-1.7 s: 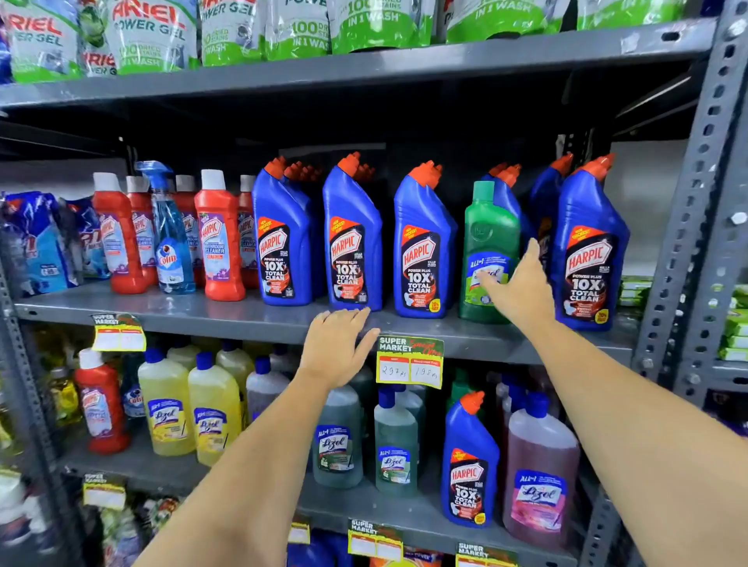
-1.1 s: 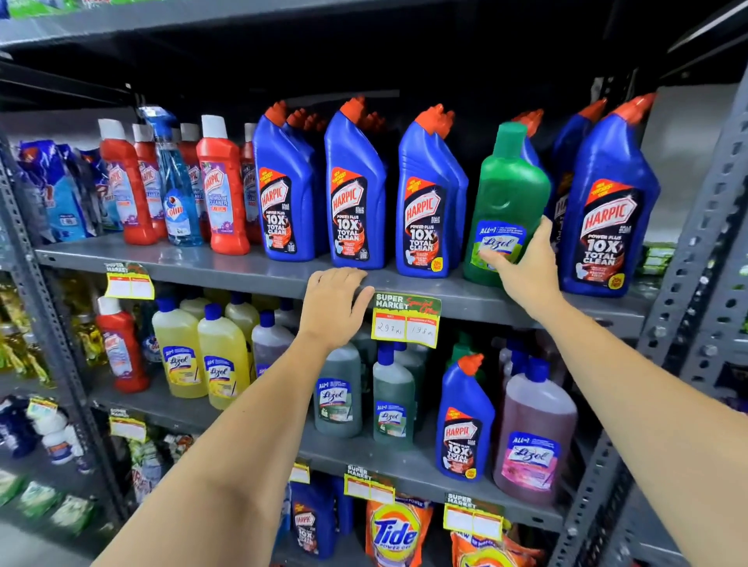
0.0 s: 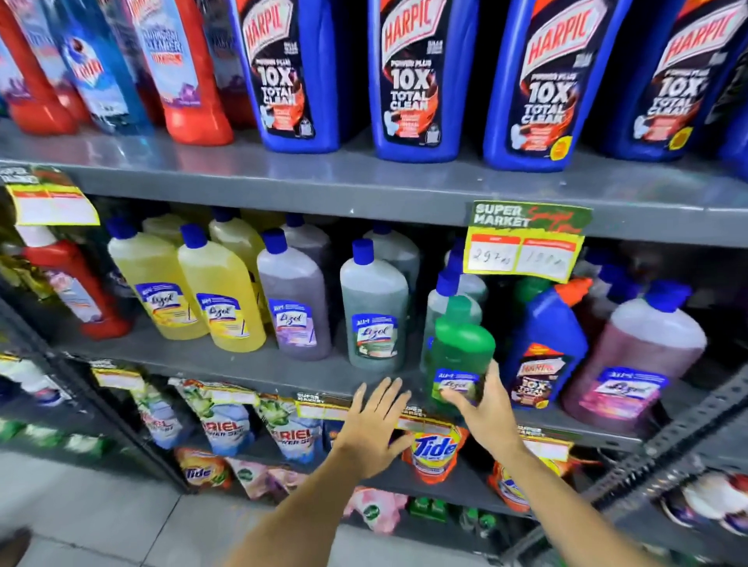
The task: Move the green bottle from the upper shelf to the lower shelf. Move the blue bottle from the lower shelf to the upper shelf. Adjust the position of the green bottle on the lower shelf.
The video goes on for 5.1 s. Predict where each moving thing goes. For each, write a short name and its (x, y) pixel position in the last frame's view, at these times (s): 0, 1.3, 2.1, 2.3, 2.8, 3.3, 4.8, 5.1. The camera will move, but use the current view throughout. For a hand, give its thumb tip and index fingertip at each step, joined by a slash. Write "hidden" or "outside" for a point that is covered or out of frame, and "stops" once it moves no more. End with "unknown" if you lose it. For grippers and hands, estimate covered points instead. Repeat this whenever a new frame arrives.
blue Harpic bottle with orange cap: (543, 348) (550, 366) (725, 20) (694, 33) (685, 36) (678, 42) (676, 77) (676, 77)
left hand: (412, 433)/(406, 390) (401, 410)/(410, 374) (496, 180)/(489, 172) (495, 178)/(489, 174) (493, 180)/(488, 172) (493, 180)/(489, 170) (421, 403)/(418, 363) (418, 433)/(410, 392)
right hand: (442, 393)/(463, 358) (527, 384)/(577, 367) (738, 32)/outside (692, 43)/outside (592, 142)/outside (600, 137)/outside (462, 363)/(508, 326) (419, 368)/(486, 337)

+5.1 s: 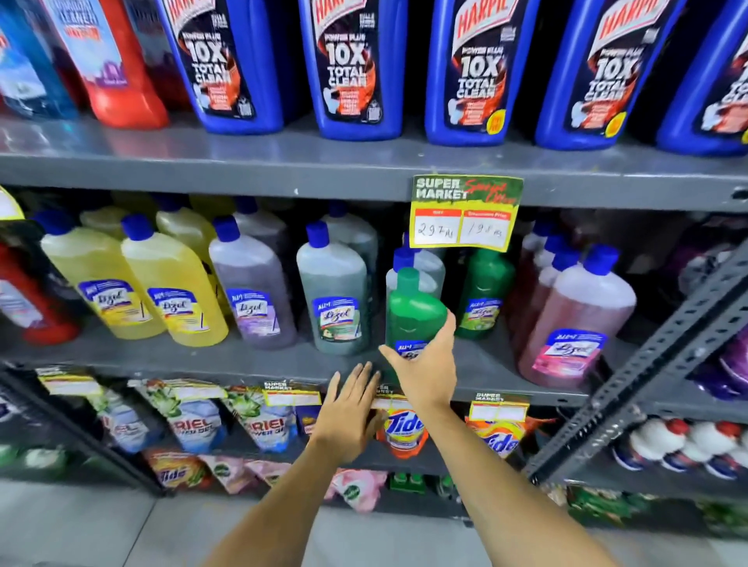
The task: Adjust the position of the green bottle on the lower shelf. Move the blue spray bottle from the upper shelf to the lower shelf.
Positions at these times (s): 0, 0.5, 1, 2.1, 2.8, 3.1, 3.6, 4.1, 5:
green Lizol bottle: (414, 327) (465, 324) (485, 322) (486, 317) (471, 304) hidden hidden hidden hidden
blue Colin spray bottle: (14, 49) (14, 49) (14, 49) (14, 49) (14, 49) (14, 49) (14, 49) outside outside
left hand: (384, 409)/(375, 371) (383, 408)/(375, 370) (381, 408)/(375, 369) (384, 411)/(374, 370) (135, 201)/(96, 129) outside outside outside outside
right hand: (379, 346)/(442, 312) (430, 344)/(490, 319) (449, 344)/(512, 319) (449, 357)/(508, 325) (249, 93)/(269, 31) (50, 84)/(58, 14) outside outside outside

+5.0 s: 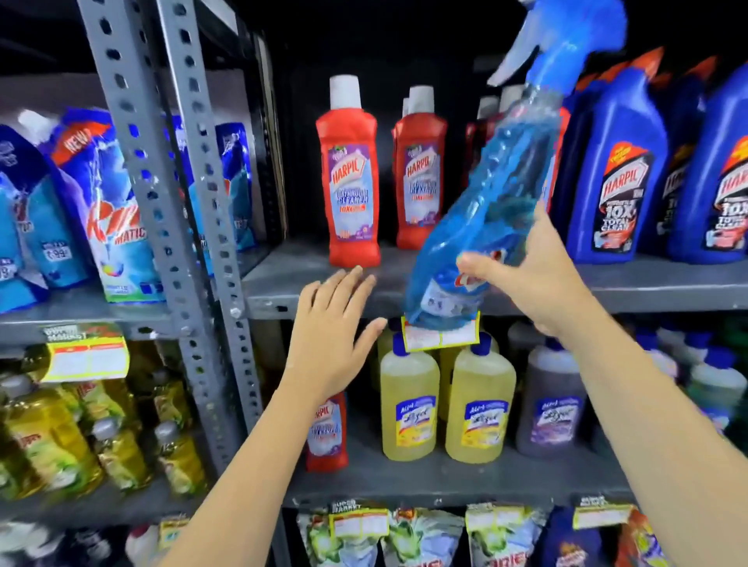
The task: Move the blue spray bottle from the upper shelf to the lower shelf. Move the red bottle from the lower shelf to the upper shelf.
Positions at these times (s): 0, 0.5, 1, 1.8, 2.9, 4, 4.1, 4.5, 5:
blue Colin spray bottle: (497, 193) (427, 431) (413, 417) (409, 422) stops
red Harpic bathroom cleaner bottle: (326, 426) (326, 426) (326, 426) (326, 426) (467, 132) (435, 177) stops
left hand: (379, 315)/(368, 280) (369, 506)/(366, 468) (374, 524)/(364, 479) (370, 527)/(361, 482) (360, 334)/(356, 300) (374, 309)/(361, 286) stops
right hand: (457, 260)/(481, 206) (410, 472)/(426, 420) (399, 451)/(418, 413) (329, 423)/(346, 384) (462, 134)/(480, 100) (427, 252)/(439, 219) (426, 248)/(438, 218) (422, 257)/(435, 219) (426, 256)/(433, 218)

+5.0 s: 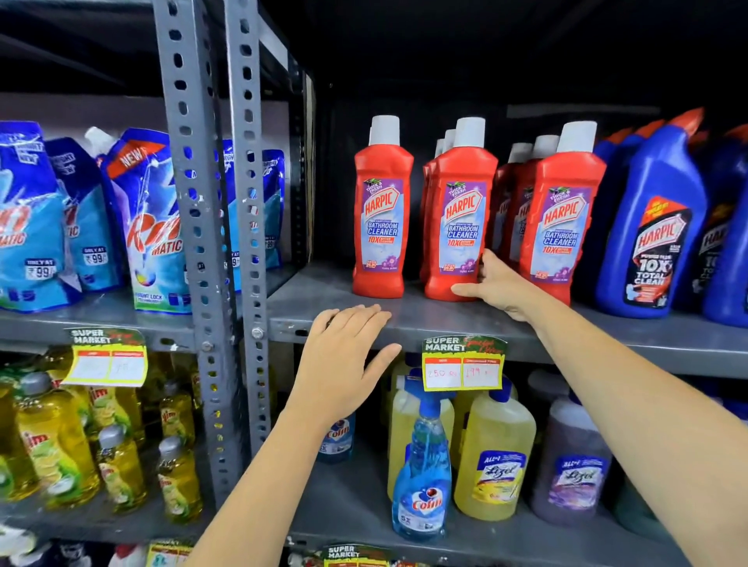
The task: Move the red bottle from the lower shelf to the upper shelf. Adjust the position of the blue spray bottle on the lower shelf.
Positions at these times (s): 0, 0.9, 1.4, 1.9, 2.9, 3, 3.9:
blue Colin spray bottle: (423, 470) (423, 470) (423, 465) (405, 459) (338, 434) (336, 434) (325, 434)
left hand: (395, 343)/(385, 315) (381, 378)/(373, 326) (345, 540)/(338, 492) (338, 558)/(331, 509) (330, 562)/(328, 514) stops
right hand: (450, 292)/(459, 255) (540, 277)/(558, 262) (419, 493)/(439, 457) (401, 508)/(419, 496) (336, 461)/(347, 431) (333, 459)/(345, 429) (321, 460)/(335, 425)

